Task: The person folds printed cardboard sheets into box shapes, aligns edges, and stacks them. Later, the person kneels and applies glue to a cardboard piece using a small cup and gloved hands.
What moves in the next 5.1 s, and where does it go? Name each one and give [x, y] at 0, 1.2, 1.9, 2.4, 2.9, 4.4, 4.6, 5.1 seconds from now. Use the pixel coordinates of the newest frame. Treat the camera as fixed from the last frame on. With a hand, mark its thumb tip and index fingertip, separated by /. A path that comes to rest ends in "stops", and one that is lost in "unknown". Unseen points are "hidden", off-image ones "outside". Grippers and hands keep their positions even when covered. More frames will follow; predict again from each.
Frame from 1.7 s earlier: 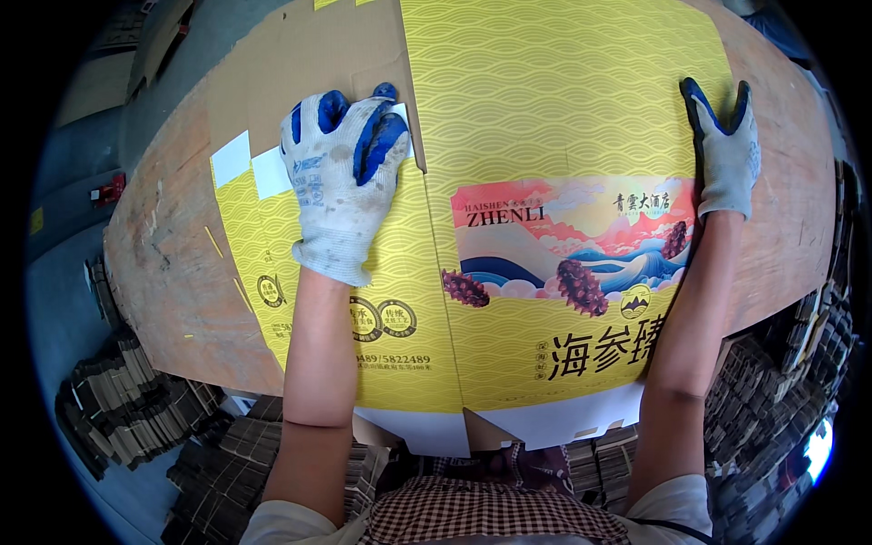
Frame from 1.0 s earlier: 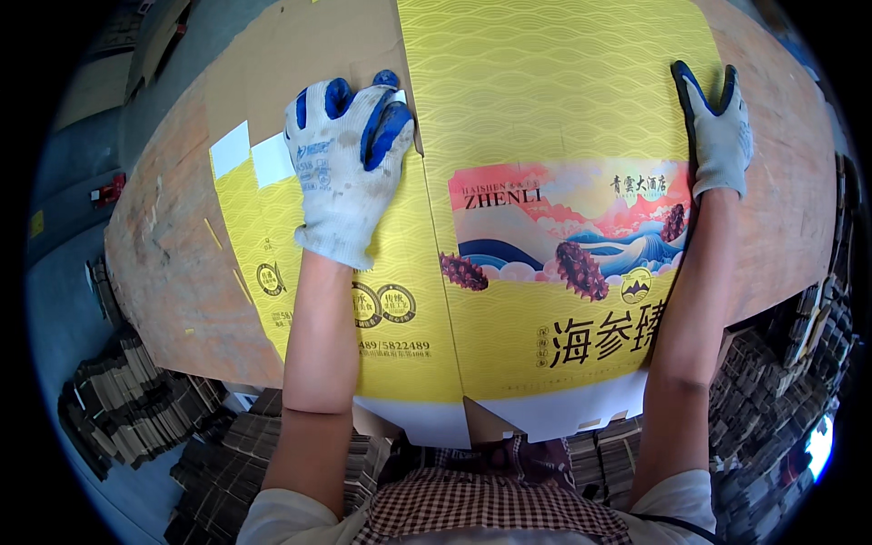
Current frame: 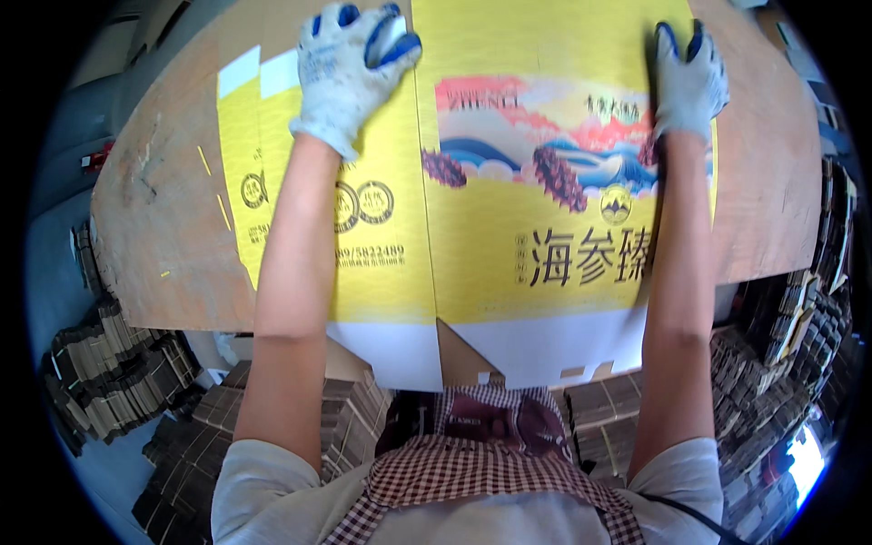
stack of yellow printed cardboard boxes: [477, 150] [478, 145] [470, 134] [509, 112] [745, 35] [775, 131] [770, 151] [786, 119]
left hand: [406, 49]/[385, 15] [334, 78]/[291, 55] [264, 160]/[289, 154] [223, 181]/[263, 172] [432, 1]/outside [724, 88]/[693, 51] [726, 104]/[708, 67] unknown
right hand: [656, 26]/[689, 20] [540, 280]/[549, 237] [638, 122]/[636, 142] [704, 160]/[678, 174] [847, 222]/[843, 191] [824, 218]/[806, 222] [810, 214]/[803, 220] [809, 242]/[802, 238]

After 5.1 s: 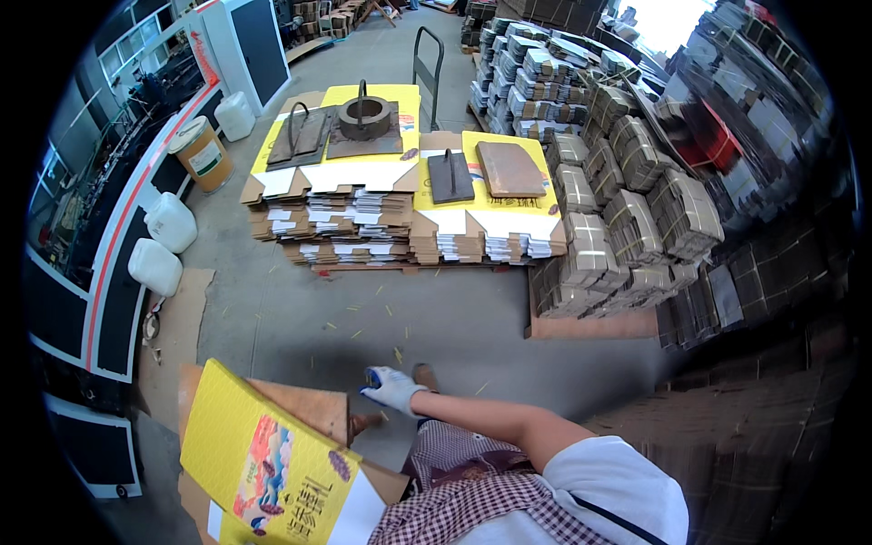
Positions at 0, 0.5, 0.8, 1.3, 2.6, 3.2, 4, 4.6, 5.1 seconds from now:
brown rectangular slab weight: [510, 169] [510, 169] [510, 169] [517, 183] [513, 256] [455, 358] [426, 357] stops
dark metal plate with handle: [450, 177] [450, 177] [450, 177] [450, 177] [450, 177] [450, 177] [450, 177] [491, 247] [456, 364]
right hand: [362, 389]/[371, 368] [536, 303]/[536, 312] [552, 221]/[548, 227] [526, 158]/[531, 167] [527, 245]/[520, 258] [465, 348]/[468, 353] [482, 166]/[480, 165] [484, 207]/[491, 215] [455, 362]/[456, 371]

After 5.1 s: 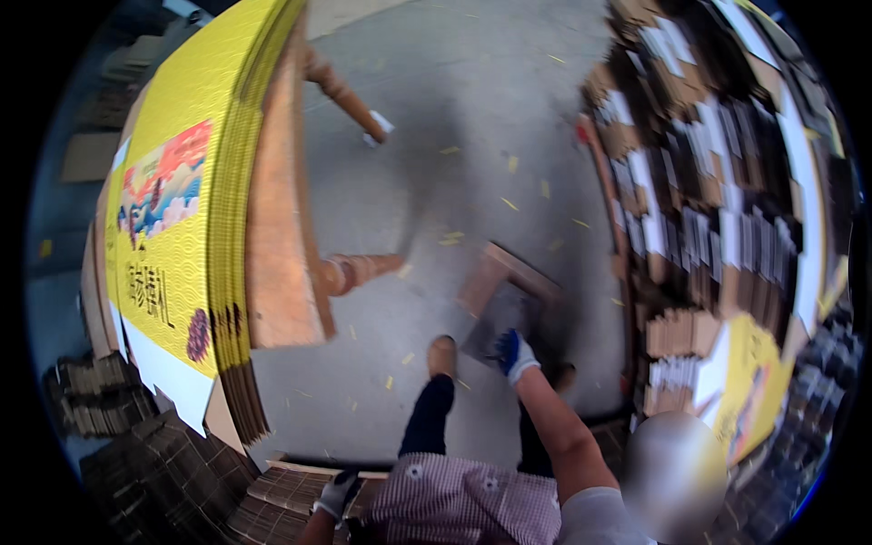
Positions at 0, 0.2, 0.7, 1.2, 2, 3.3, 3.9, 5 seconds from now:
stack of yellow printed cardboard boxes: [170, 204] [170, 204] [170, 204] [179, 215] [208, 323] [770, 387] stops
dark metal plate with handle: [504, 327] [525, 300] hidden hidden hidden [497, 289] [497, 289] [571, 406]
left hand: [354, 474]/[355, 470] [329, 468]/[331, 466] [128, 353]/[131, 350] [145, 239]/[153, 251] [175, 367]/[198, 358] [736, 309]/[737, 263] [522, 359]/[512, 352] [556, 419]/[563, 407]
right hand: [507, 329]/[494, 331] [519, 310]/[512, 312] [349, 300]/[354, 257] [345, 272]/[362, 253] [610, 352]/[578, 378] [700, 468]/[685, 464] [716, 470]/[712, 463] [653, 420]/[632, 427]

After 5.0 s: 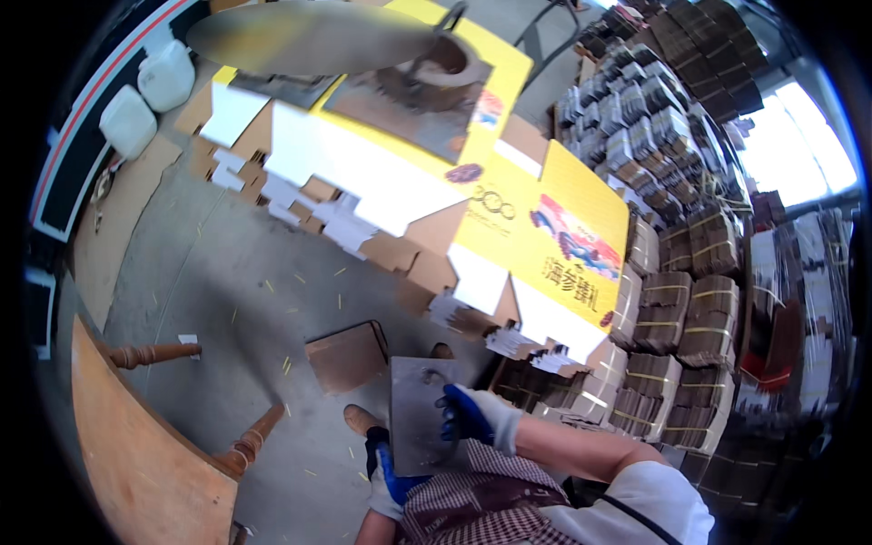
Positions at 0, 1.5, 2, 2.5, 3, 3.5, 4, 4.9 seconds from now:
brown rectangular slab weight: [347, 357] [347, 357] [347, 357] [347, 357] [347, 357] [347, 357] [367, 357] [381, 421]
dark metal plate with handle: [425, 414] [534, 230] [553, 294] [520, 224] [526, 235] [516, 215] stops
left hand: [396, 443]/[411, 425] [448, 305]/[465, 306] [451, 295]/[469, 299] [455, 302]/[467, 310] [470, 302]/[476, 306] [385, 402]/[395, 401] [332, 378]/[332, 379] [342, 448]/[341, 455]
right hand: [449, 386]/[438, 404] [575, 204]/[569, 208] [577, 256]/[570, 267] [547, 181]/[536, 187] [562, 202]/[547, 212] [437, 385]/[432, 371] [412, 327]/[417, 332] [425, 375]/[434, 381]

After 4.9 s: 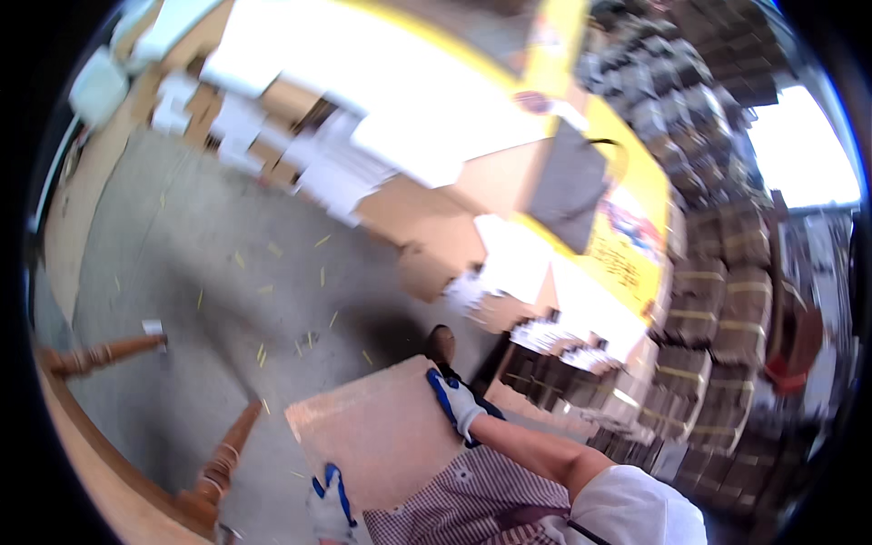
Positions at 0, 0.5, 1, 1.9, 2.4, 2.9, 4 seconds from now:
brown rectangular slab weight: [381, 436] [621, 351] [630, 244] [661, 279] [661, 279] hidden hidden
dark metal plate with handle: [572, 187] [572, 187] [572, 187] [609, 196] [741, 316] hidden hidden
left hand: [334, 469]/[332, 473] [542, 433]/[529, 422] [595, 321]/[591, 342] [620, 332]/[609, 354] [444, 475]/[436, 436] [217, 538]/[229, 519] unknown
right hand: [433, 373]/[441, 376] [658, 282]/[646, 286] [631, 178]/[623, 183] [612, 186]/[605, 201] [535, 489]/[441, 509] outside unknown

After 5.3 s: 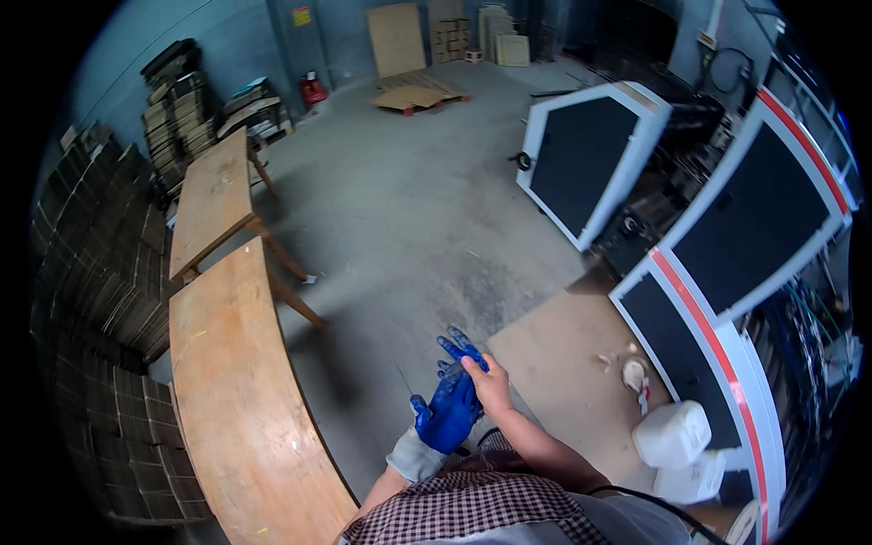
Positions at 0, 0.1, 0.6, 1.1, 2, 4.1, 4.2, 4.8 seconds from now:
left hand: [416, 397]/[462, 360] [405, 389]/[441, 343] [393, 298]/[402, 292] [241, 368]/[233, 371] [285, 169]/[301, 176] [239, 123]/[235, 127] [234, 127]/[232, 131] [212, 148]/[211, 151]
right hand: [466, 356]/[467, 362] [458, 342]/[458, 348] [398, 267]/[398, 267] [242, 294]/[247, 315] [296, 170]/[301, 170] [255, 110]/[256, 113] [247, 116]/[248, 118] [223, 125]/[226, 129]

